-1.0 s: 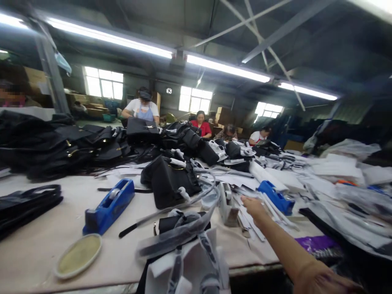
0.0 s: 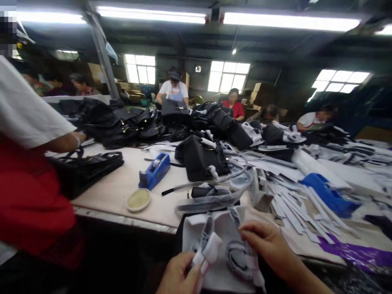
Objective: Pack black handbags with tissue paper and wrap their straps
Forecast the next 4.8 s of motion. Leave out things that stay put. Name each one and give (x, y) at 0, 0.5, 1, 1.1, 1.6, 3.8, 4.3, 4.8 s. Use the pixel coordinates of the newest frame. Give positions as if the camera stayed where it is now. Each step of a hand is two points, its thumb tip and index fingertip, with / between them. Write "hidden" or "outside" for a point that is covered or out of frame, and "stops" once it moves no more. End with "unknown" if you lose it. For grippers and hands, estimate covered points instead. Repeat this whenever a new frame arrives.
black handbag with flap and wrapped straps: hidden (209, 251) (210, 251) (210, 251) (210, 250) hidden hidden (224, 232)
right hand: (241, 231)/(238, 234) (202, 266)/(202, 243) (204, 261)/(210, 239) (204, 260)/(211, 238) (201, 262)/(216, 237) unknown

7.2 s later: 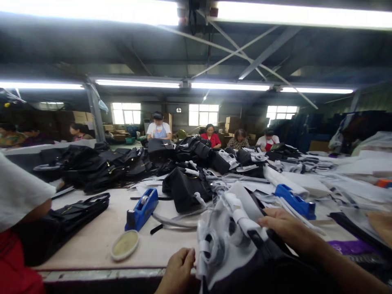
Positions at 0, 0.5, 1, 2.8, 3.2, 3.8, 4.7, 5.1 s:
black handbag with flap and wrapped straps: (245, 252) (198, 259) (199, 250) (204, 200) stops
left hand: (197, 250)/(197, 263) (167, 259)/(178, 251) (180, 259)/(182, 265) unknown
right hand: (260, 218)/(264, 227) (182, 238)/(175, 242) (229, 252)/(226, 256) (248, 194)/(244, 196) (229, 201)/(225, 198) (222, 198)/(219, 194) (227, 187)/(225, 189) (226, 192)/(227, 194)

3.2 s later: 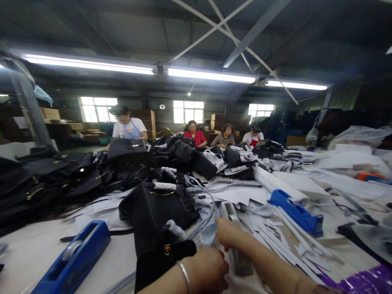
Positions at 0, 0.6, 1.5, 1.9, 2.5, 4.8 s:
white tissue paper sheet: (208, 233) (200, 230) (205, 260) outside outside hidden
left hand: (229, 292)/(224, 279) (197, 234)/(191, 233) (187, 273)/(177, 221) outside outside unknown
right hand: (219, 233)/(213, 225) (208, 225)/(204, 219) (215, 229)/(211, 228) (214, 251)/(215, 251) (202, 288)/(204, 285) unknown

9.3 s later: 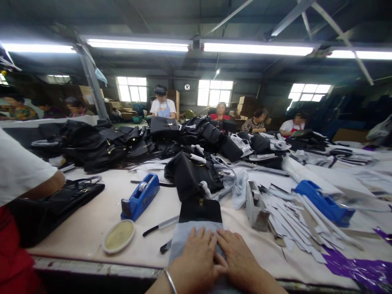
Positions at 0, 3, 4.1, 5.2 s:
black handbag with flap and wrapped straps: (201, 249) (201, 249) (201, 249) (187, 258)
white tissue paper sheet: (196, 253) (209, 248) (209, 260) (187, 271)
white foam roll: hidden (311, 225) (195, 235) hidden
left hand: (228, 270)/(220, 236) (208, 280)/(211, 240) outside/(209, 242) outside/(212, 243)
right hand: (217, 257)/(214, 238) (344, 248)/(343, 238) (213, 236)/(204, 234) (211, 247)/(199, 245)

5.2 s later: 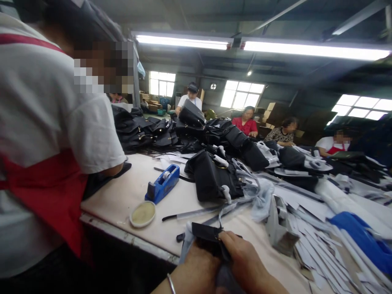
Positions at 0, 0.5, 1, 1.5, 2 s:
black handbag with flap and wrapped straps: (208, 253) (216, 270) outside outside outside
white tissue paper sheet: (205, 265) (211, 286) outside outside outside
left hand: outside/(233, 247) (190, 274)/(194, 246) (206, 291)/(197, 269) outside/(212, 280) (205, 293)/(214, 276)
right hand: (230, 250)/(217, 244) (228, 278)/(217, 266) (222, 283)/(215, 279) (223, 277)/(223, 288) (226, 278)/(222, 280)

